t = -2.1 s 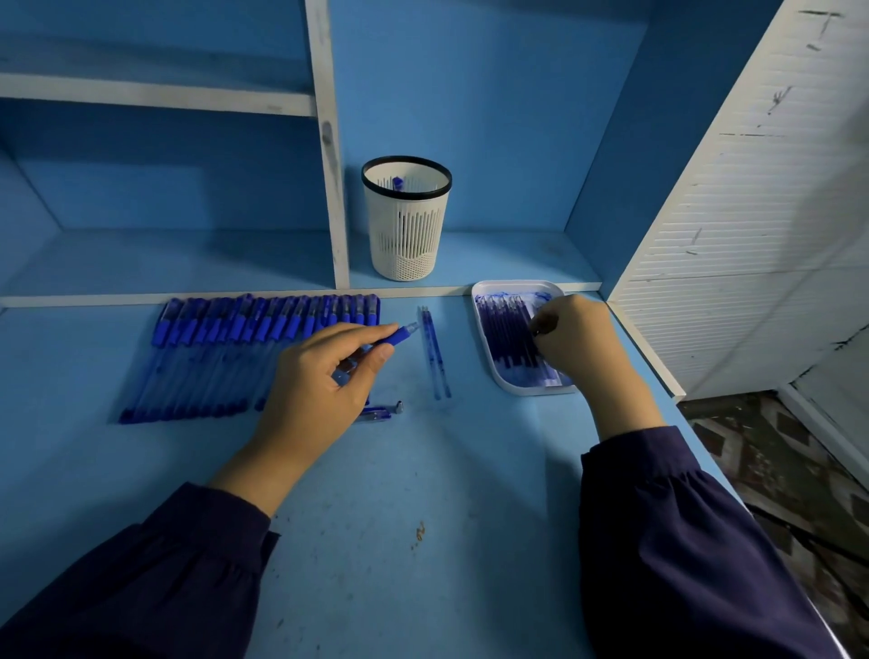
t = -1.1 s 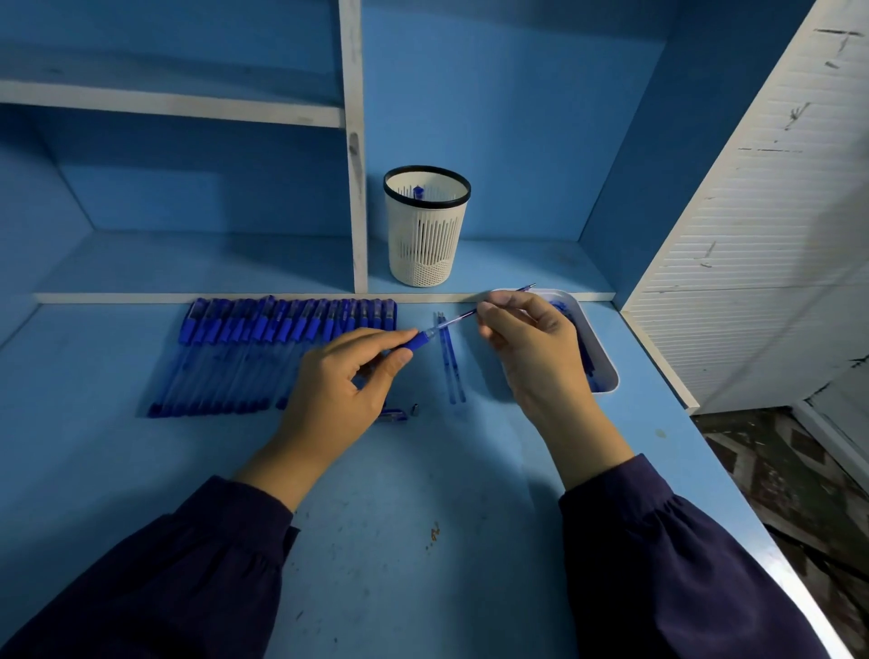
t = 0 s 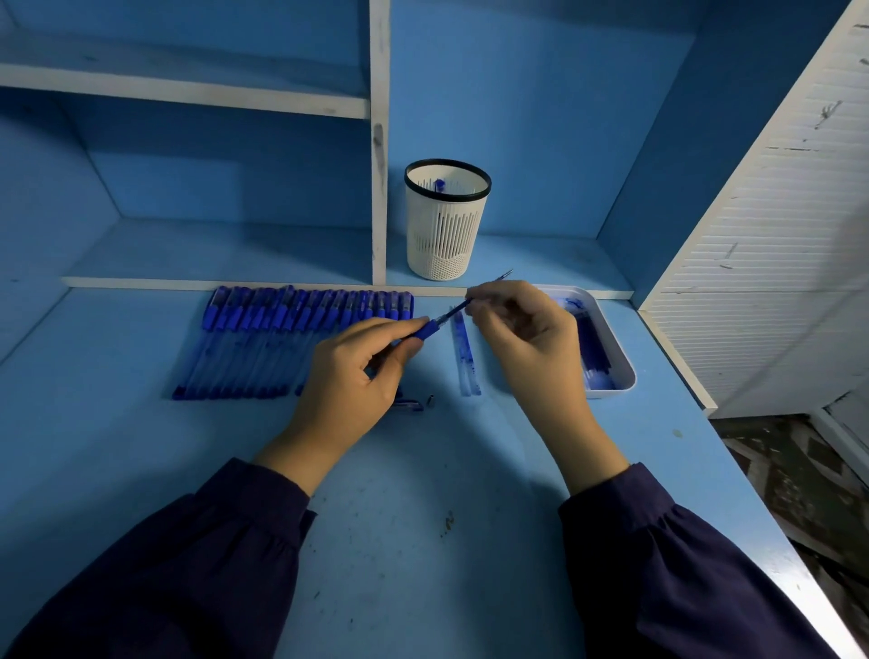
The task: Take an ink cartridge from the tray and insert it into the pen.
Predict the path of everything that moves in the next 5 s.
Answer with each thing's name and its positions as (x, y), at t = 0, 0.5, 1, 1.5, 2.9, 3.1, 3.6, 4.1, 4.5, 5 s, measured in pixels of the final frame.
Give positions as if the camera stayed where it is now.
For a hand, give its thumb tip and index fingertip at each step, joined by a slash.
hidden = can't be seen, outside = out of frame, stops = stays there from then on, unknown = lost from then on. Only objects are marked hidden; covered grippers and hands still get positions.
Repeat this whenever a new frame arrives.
blue gel pen: (405, 341) (398, 353) (374, 358) (378, 359) (384, 366) (383, 366) (383, 366) (385, 367) (368, 356) (367, 364)
full blue ink cartridge: (462, 307) (436, 336) (420, 339) (423, 345) hidden hidden hidden hidden hidden hidden
small metal pen tip: (430, 401) (430, 401) (430, 401) (441, 349) (431, 356) (430, 356) (428, 355) (427, 360) (410, 345) (408, 354)
clear pen cap with blue clip: (409, 404) (409, 404) (409, 404) (409, 404) (409, 404) (409, 404) (409, 404) (409, 404) (409, 404) (417, 382)
left hand: (415, 341)/(420, 315) (404, 353)/(410, 326) (379, 357)/(386, 330) (381, 359)/(392, 336) (391, 364)/(400, 343) (391, 364)/(401, 343) (389, 364)/(400, 342) (392, 367)/(400, 343) (372, 356)/(378, 334) (368, 365)/(380, 344)
right hand: (481, 310)/(472, 298) (454, 337)/(444, 329) (439, 387)/(431, 373) (447, 347)/(443, 344) (435, 364)/(433, 344) (432, 362)/(433, 339) (429, 363)/(426, 356) (433, 360)/(431, 359) (413, 390)/(420, 373) (435, 379)/(422, 377)

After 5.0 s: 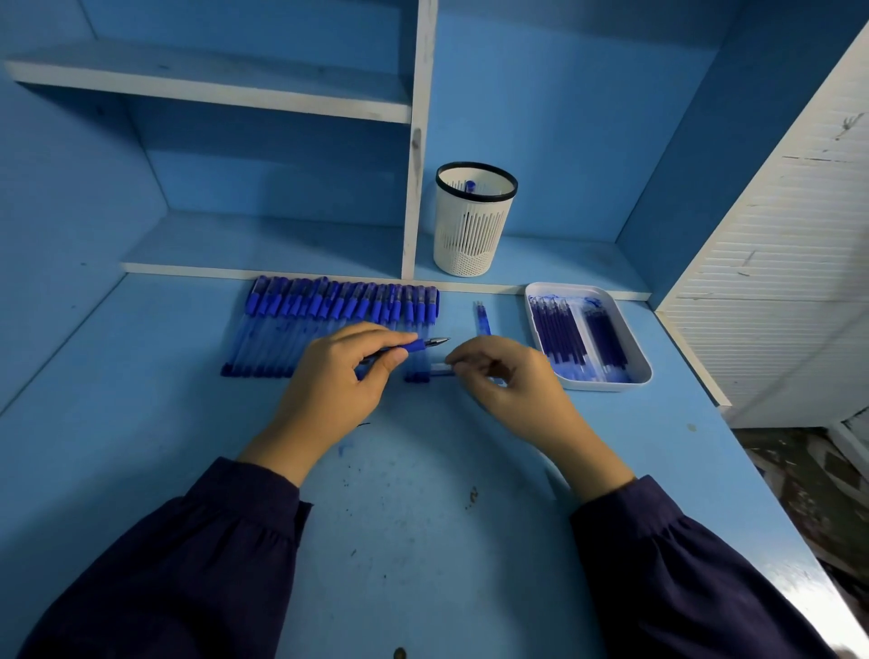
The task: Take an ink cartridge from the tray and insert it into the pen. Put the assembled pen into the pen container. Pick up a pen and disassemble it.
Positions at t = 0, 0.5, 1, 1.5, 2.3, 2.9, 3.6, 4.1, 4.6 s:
blue gel pen: (399, 349) (409, 355) (413, 360) (410, 344) (512, 141) (463, 186) stops
clear pen cap with blue clip: (443, 370) (457, 349) (453, 356) (447, 335) hidden hidden hidden hidden hidden
blue gel pen: (429, 330) (429, 330) (429, 330) (429, 330) (429, 330) (429, 330) (435, 329) (449, 322) (397, 331)
left hand: (400, 351)/(412, 331) (411, 356)/(421, 336) (402, 359)/(418, 341) (405, 342)/(415, 329) (391, 330)/(389, 302) (387, 332)/(388, 313) (380, 342)/(384, 308) (397, 329)/(401, 296) (400, 311)/(383, 269)
right hand: (461, 366)/(449, 363) (482, 342)/(471, 337) (457, 366)/(457, 351) (452, 344)/(452, 328) (555, 115)/(560, 99) (487, 256)/(489, 242) (446, 349)/(435, 338) (468, 337)/(462, 323) (426, 365)/(420, 344)

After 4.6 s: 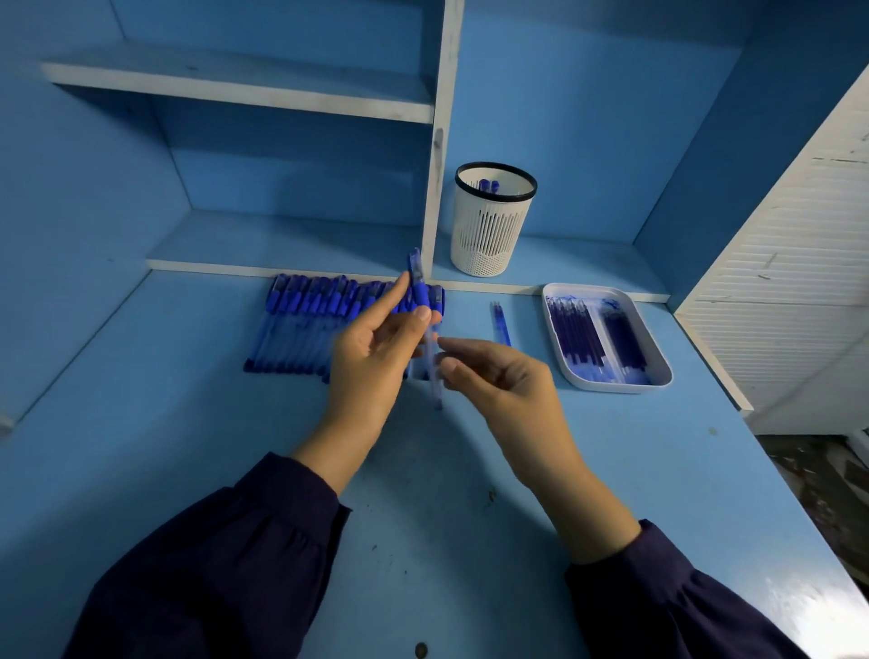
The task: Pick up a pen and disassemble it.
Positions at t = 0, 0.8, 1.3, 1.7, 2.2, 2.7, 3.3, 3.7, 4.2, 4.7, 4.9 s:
blue gel pen: (426, 327) (422, 388) (423, 395) (411, 369) (403, 369) (412, 386) stops
clear pen cap with blue clip: hidden (458, 351) (463, 345) (480, 344) (446, 390) stops
small metal pen tip: hidden hidden hidden (440, 331) (439, 350) (450, 371) (449, 369) (454, 370) (478, 358) (473, 395) (473, 397)
left hand: (422, 309)/(405, 268) (428, 380)/(438, 365) (429, 382)/(441, 349) (414, 364)/(421, 332) (403, 364)/(410, 338) (415, 376)/(424, 352) stops
right hand: (447, 363)/(440, 343) (465, 351)/(471, 346) (475, 343)/(477, 336) (487, 345)/(490, 328) (464, 345)/(460, 363) (448, 369)/(454, 360) (454, 364)/(452, 366) (457, 378)/(453, 367) (479, 364)/(475, 352) (475, 404)/(472, 399) (477, 398)/(476, 384)

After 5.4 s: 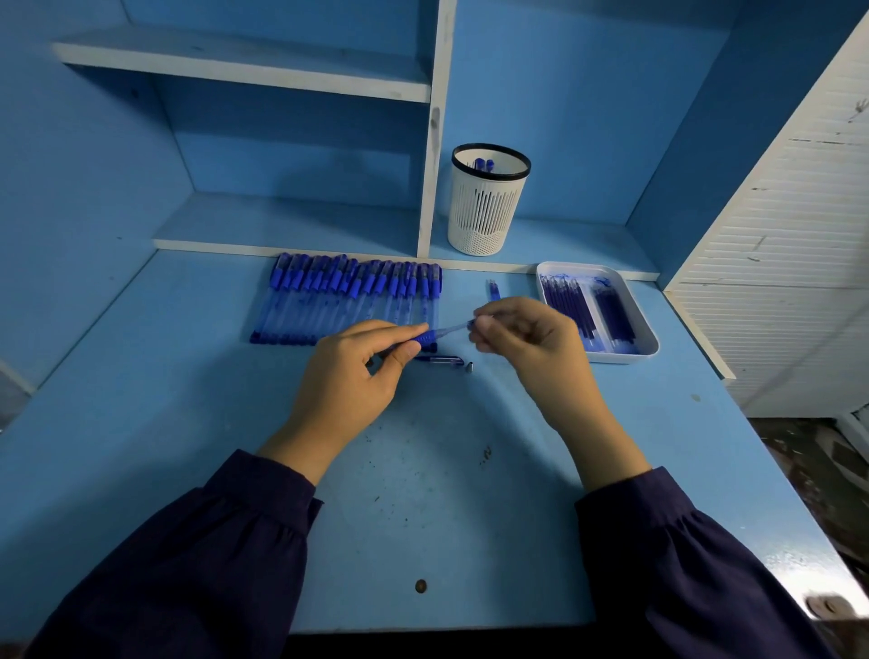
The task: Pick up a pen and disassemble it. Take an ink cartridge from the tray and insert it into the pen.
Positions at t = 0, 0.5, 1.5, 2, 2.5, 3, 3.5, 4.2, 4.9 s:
blue gel pen: (411, 341) (421, 342) (450, 288) (456, 292) (459, 298) (459, 299) (461, 297) (457, 295) (443, 299)
empty clear ink cartridge: (454, 329) (487, 309) (513, 282) stops
full blue ink cartridge: hidden hidden hidden hidden (586, 310) (590, 295) (536, 264) (540, 252) (490, 278)
left hand: (415, 345)/(422, 322) (423, 343)/(428, 321) (451, 287)/(459, 267) (456, 293)/(466, 272) (462, 298)/(470, 279) (462, 298)/(470, 278) (462, 300)/(472, 279) (457, 296)/(467, 277) (448, 299)/(458, 278)
right hand: (482, 323)/(477, 319) (514, 301)/(520, 280) (526, 282)/(504, 274) (541, 275)/(527, 266) (601, 314)/(585, 304) (593, 299)/(581, 283) (534, 266)/(548, 255) (535, 261)/(549, 252) (513, 275)/(503, 266)

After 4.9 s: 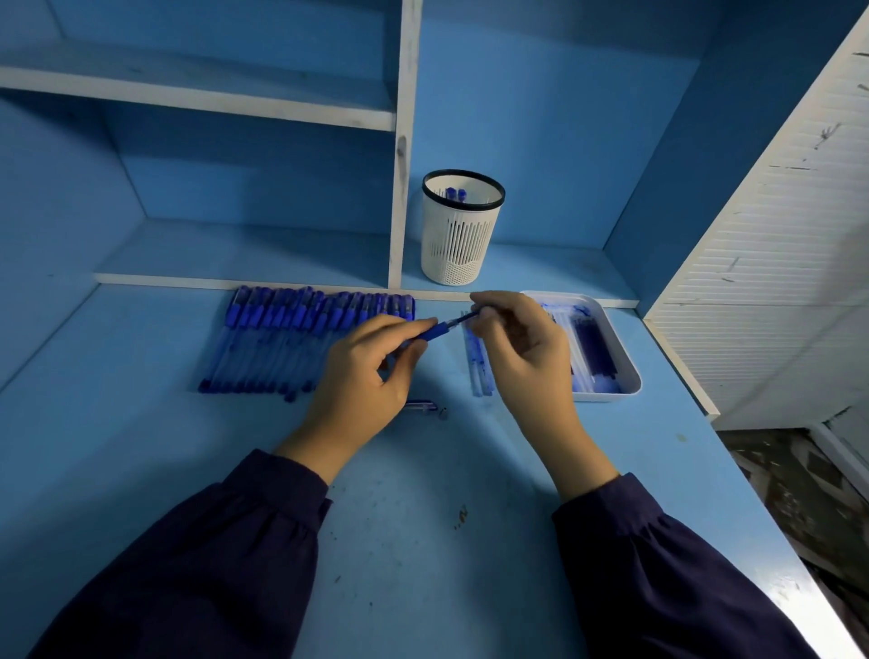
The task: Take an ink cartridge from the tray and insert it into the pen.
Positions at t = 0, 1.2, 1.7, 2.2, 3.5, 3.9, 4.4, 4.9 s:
blue gel pen: (413, 340) (402, 355) (405, 357) (409, 363) (411, 365) (414, 367) (386, 359) (382, 364)
clear pen cap with blue clip: (422, 406) (422, 406) (422, 406) (422, 406) (422, 406) (422, 406) (415, 402) (449, 370)
small metal pen tip: (443, 412) (450, 378) (464, 343) (453, 353) (457, 356) (456, 361) (432, 347) (429, 354)
full blue ink cartridge: (463, 318) (446, 341) (449, 345) hidden hidden hidden hidden hidden
left hand: (418, 341)/(429, 317) (404, 354)/(415, 330) (406, 357)/(418, 334) (411, 360)/(426, 339) (415, 362)/(430, 340) (414, 365)/(430, 344) (386, 355)/(399, 334) (382, 363)/(397, 340)
right hand: (487, 315)/(476, 305) (458, 384)/(452, 380) (473, 350)/(469, 341) (462, 355)/(459, 349) (463, 361)/(459, 355) (463, 363)/(461, 364) (426, 409)/(425, 388) (464, 366)/(449, 365)

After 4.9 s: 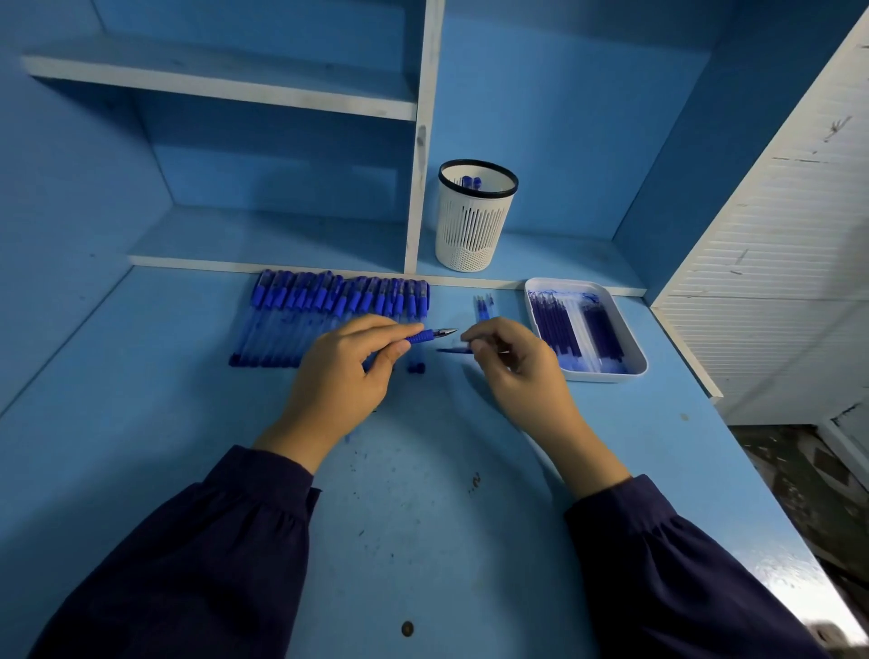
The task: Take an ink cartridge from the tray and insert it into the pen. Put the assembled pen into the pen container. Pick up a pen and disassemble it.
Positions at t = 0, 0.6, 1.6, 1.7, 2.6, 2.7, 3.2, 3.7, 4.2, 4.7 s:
blue gel pen: (401, 341) (407, 347) (428, 328) (450, 311) (493, 179) stops
clear pen cap with blue clip: (463, 349) (465, 341) (478, 309) (503, 293) hidden hidden hidden hidden hidden hidden
blue gel pen: (422, 314) (422, 314) (422, 314) (422, 314) (422, 314) (422, 314) (422, 314) (434, 318) (441, 308) (406, 328)
left hand: (401, 340)/(415, 319) (408, 348)/(423, 326) (406, 330)/(412, 306) (398, 323)/(395, 297) (397, 319)/(392, 288) (396, 318)/(392, 287) (391, 326)/(390, 294) (388, 346)/(385, 313) (400, 327)/(398, 291) (402, 306)/(388, 268)
right hand: (478, 345)/(465, 343) (480, 335)/(468, 332) (479, 318)/(489, 297) (504, 304)/(516, 287) (499, 175)/(498, 172) (502, 182)/(501, 170) (433, 318)/(432, 307) (436, 343)/(430, 324) (457, 328)/(454, 310) (425, 362)/(418, 341)

